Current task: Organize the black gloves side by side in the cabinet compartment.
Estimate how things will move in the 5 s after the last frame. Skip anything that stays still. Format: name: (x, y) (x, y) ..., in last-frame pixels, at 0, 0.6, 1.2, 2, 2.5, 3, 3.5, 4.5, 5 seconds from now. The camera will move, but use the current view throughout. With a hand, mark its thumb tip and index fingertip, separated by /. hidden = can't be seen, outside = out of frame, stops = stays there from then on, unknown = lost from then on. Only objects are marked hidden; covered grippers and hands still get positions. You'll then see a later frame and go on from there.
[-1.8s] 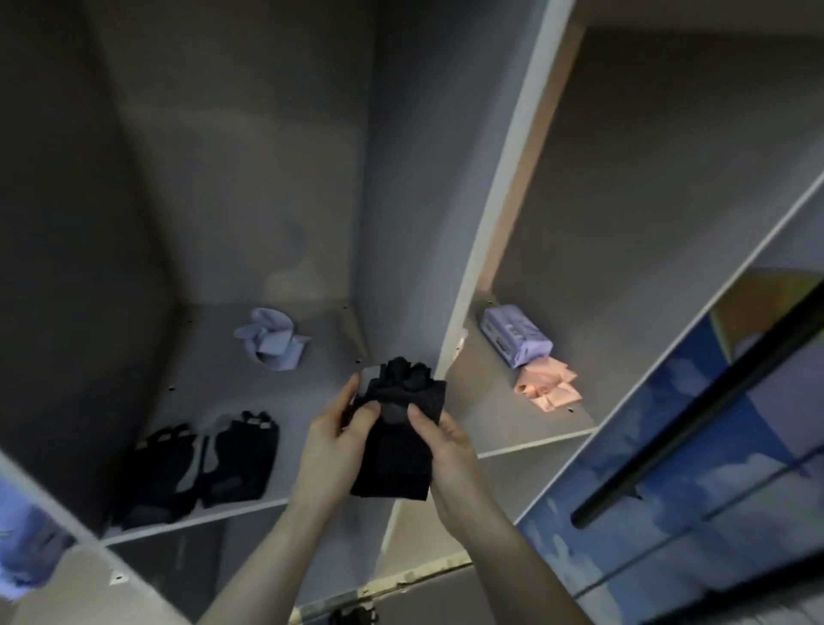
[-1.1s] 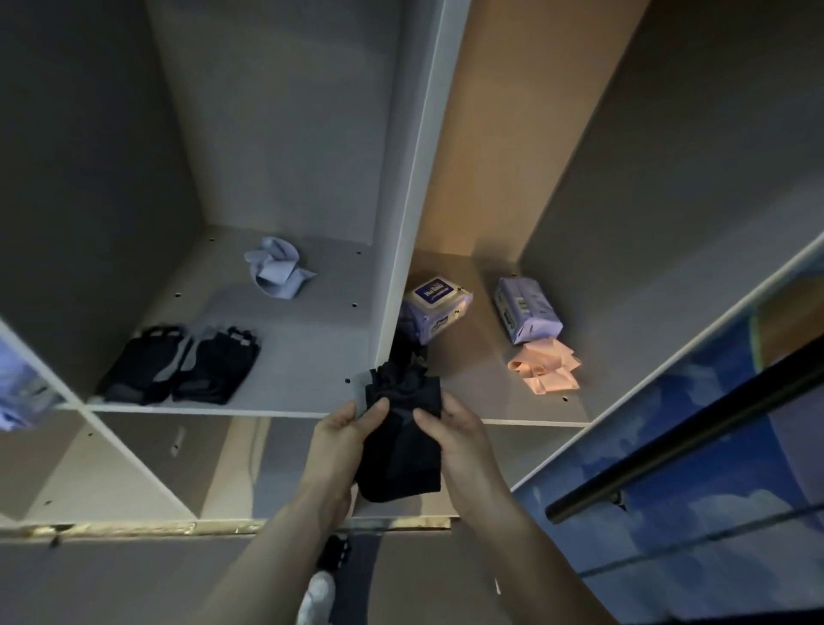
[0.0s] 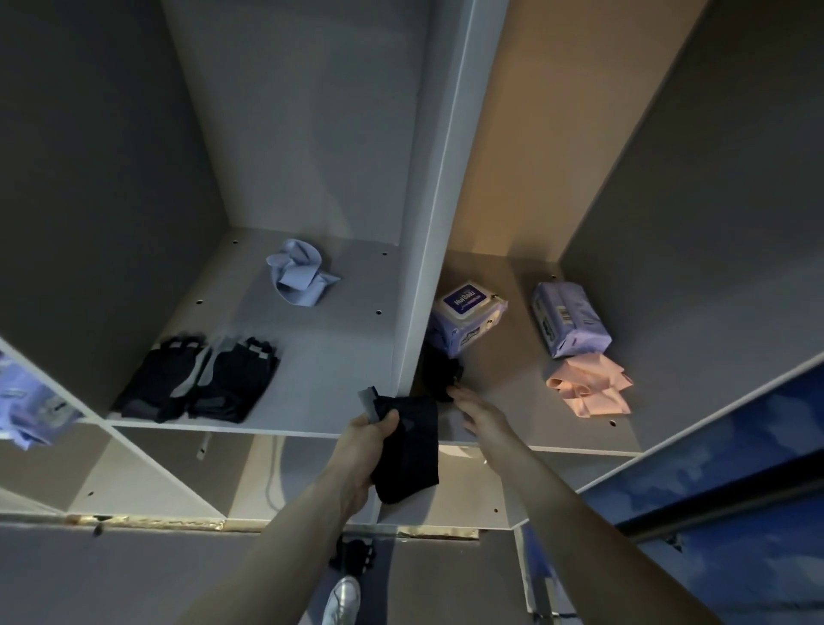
black and gray fingerless glove: (406, 445) (426, 475) (395, 518) (181, 485) (48, 458) outside (45, 396) (38, 353) (24, 352)
black and gray fingerless glove: (439, 371) (449, 431) (421, 470) (153, 420) outside outside outside (8, 283) outside
left hand: (400, 413)/(407, 416) (438, 407)/(445, 415) (382, 429)/(352, 379) (203, 383)/(220, 399) (63, 350)/(105, 363) outside (31, 299)/(80, 310) (30, 265)/(62, 296) (45, 279)/(24, 317)
right hand: (456, 400)/(447, 386) (465, 489)/(438, 461) (423, 457)/(438, 446) (251, 404)/(252, 391) (98, 353)/(109, 324) outside/(15, 397) (92, 333)/(67, 325) (174, 298)/(139, 305) (82, 278)/(146, 268)

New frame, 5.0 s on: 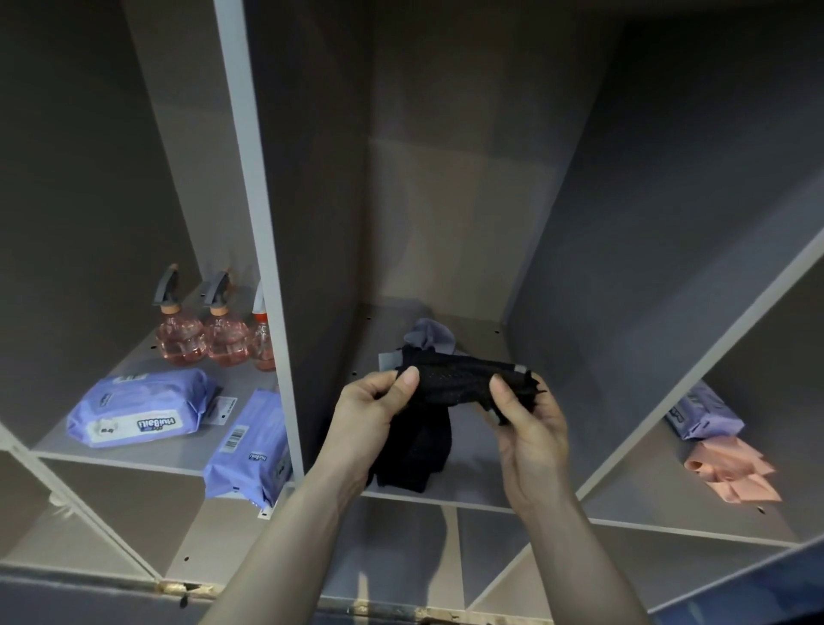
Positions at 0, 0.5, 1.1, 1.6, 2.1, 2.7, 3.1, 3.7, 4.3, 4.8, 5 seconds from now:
black and gray fingerless glove: (417, 432) (424, 442) (424, 438) (418, 435) (385, 412) (391, 430) (395, 392) (411, 381) hidden hidden hidden
black and gray fingerless glove: (466, 381) (496, 384) (484, 374) (471, 356) (464, 385) (428, 398) (489, 374) (467, 372) (436, 370) (448, 446) (478, 450)
left hand: (418, 373)/(426, 405) (445, 375)/(443, 398) (425, 369)/(423, 398) (425, 370)/(427, 377) (387, 336)/(398, 354) (422, 366)/(421, 370) (395, 368)/(380, 321) (403, 349)/(415, 337) (409, 335)/(440, 348) (444, 409)/(439, 404) (448, 438)/(409, 399)
right hand: (493, 380)/(496, 368) (510, 369)/(515, 363) (525, 354)/(520, 356) (533, 344)/(505, 333) (490, 373)/(486, 355) (451, 383)/(425, 386) (502, 363)/(495, 348) (462, 369)/(467, 335) (416, 416)/(400, 359) (463, 439)/(457, 427) (493, 444)/(490, 435)

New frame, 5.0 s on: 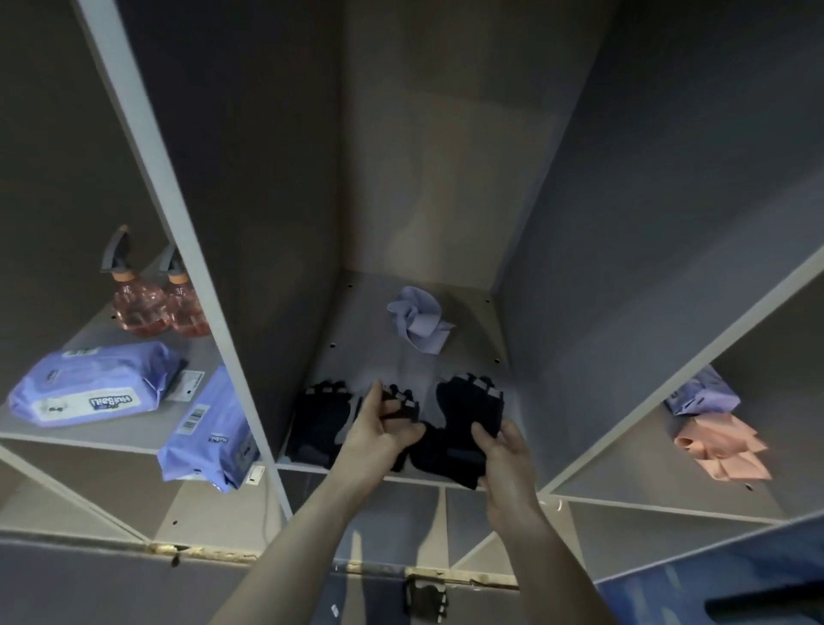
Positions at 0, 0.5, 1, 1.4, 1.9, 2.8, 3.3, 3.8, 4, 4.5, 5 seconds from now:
black and gray fingerless glove: (460, 429) (443, 440) stops
black and gray fingerless glove: hidden hidden hidden hidden hidden outside outside outside outside outside (24, 279)
left hand: (421, 423)/(382, 379) (368, 446)/(374, 408) (383, 481)/(383, 446) (384, 444)/(380, 398) (219, 418)/(200, 375) outside outside outside outside outside outside
right hand: (472, 428)/(469, 418) (458, 444)/(473, 422) (429, 476)/(431, 448) (415, 448)/(423, 397) (288, 459)/(269, 402) outside outside outside outside outside (10, 281)/(28, 264)

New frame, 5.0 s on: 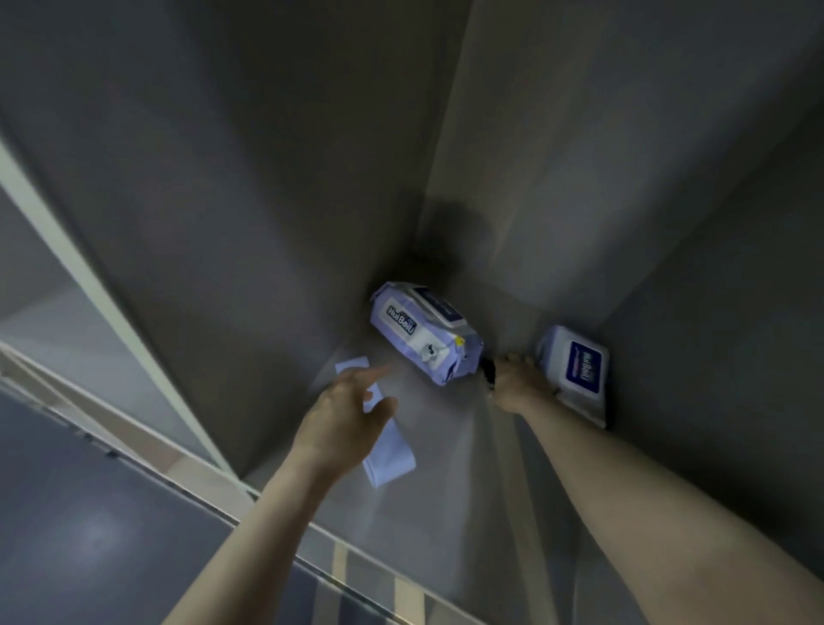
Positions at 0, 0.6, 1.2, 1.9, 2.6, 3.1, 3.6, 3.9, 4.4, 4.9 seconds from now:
black and gray fingerless glove: (489, 370) (477, 456) outside hidden hidden hidden hidden hidden hidden outside
left hand: (390, 392)/(388, 358) (472, 463)/(475, 444) outside unknown
right hand: (493, 378)/(498, 352) (466, 462)/(470, 431) outside unknown

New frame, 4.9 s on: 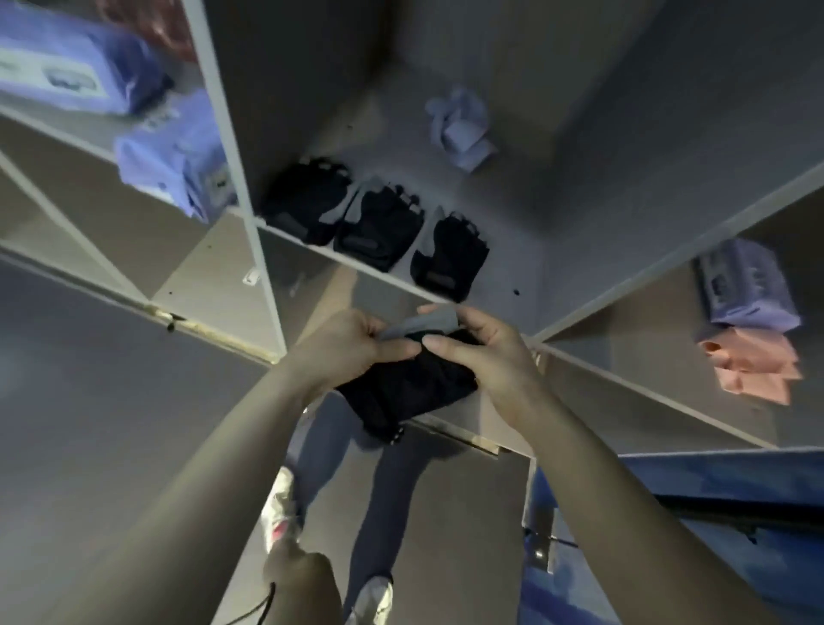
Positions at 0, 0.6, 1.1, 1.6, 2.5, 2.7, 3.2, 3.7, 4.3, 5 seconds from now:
black and gray fingerless glove: (415, 371) (320, 411) (315, 418) (300, 430) (363, 401) (389, 310) (393, 51) (405, 16) (479, 50) hidden
black and gray fingerless glove: (385, 432) (385, 432) (385, 432) (380, 427) (396, 494) (434, 415) (513, 154) (566, 87) outside (487, 211)
left hand: (423, 347)/(406, 359) (322, 414)/(324, 426) (316, 419)/(319, 422) (302, 427)/(303, 432) (365, 386)/(359, 409) (390, 287)/(364, 316) (392, 9)/(405, 25) outside outside (485, 154)/(482, 188)
right hand: (426, 340)/(424, 312) (353, 432)/(347, 413) (360, 439)/(355, 442) (373, 444)/(374, 438) (389, 505)/(398, 484) (430, 413)/(433, 400) (541, 101)/(545, 74) (618, 27)/(601, 30) outside (496, 197)/(506, 163)

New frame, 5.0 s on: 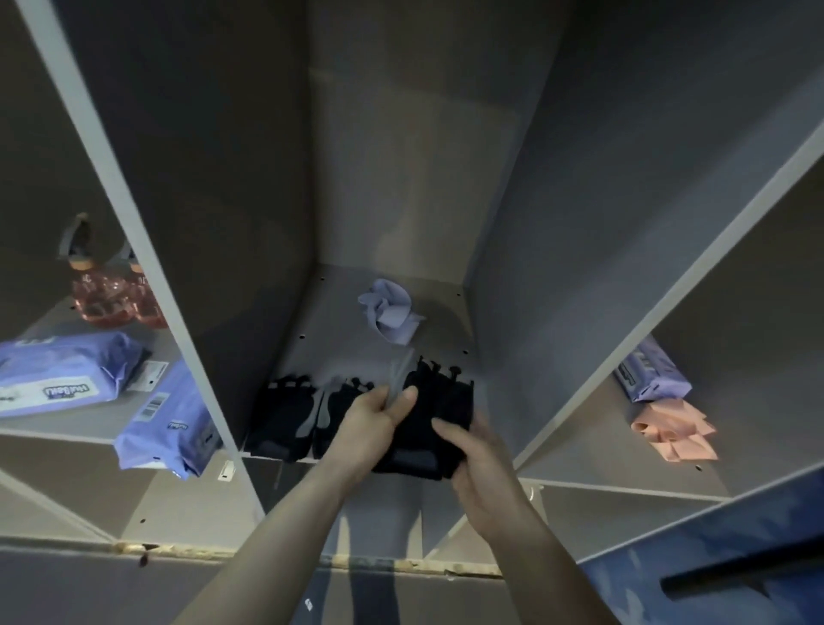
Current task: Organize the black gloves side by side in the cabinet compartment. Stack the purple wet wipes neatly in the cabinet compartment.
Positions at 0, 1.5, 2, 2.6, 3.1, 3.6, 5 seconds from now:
black and gray fingerless glove: (429, 419) (474, 443) stops
left hand: (415, 387)/(420, 405) (358, 446)/(350, 427) (353, 443)/(338, 413) (342, 468)/(328, 453) (346, 458)/(339, 425) (347, 463)/(342, 433) (349, 360)/(331, 325)
right hand: (431, 419)/(431, 386) (411, 480)/(415, 431) (402, 491)/(415, 468) (390, 484)/(405, 433) (396, 496)/(403, 439) (406, 498)/(403, 442) (395, 394)/(404, 340)

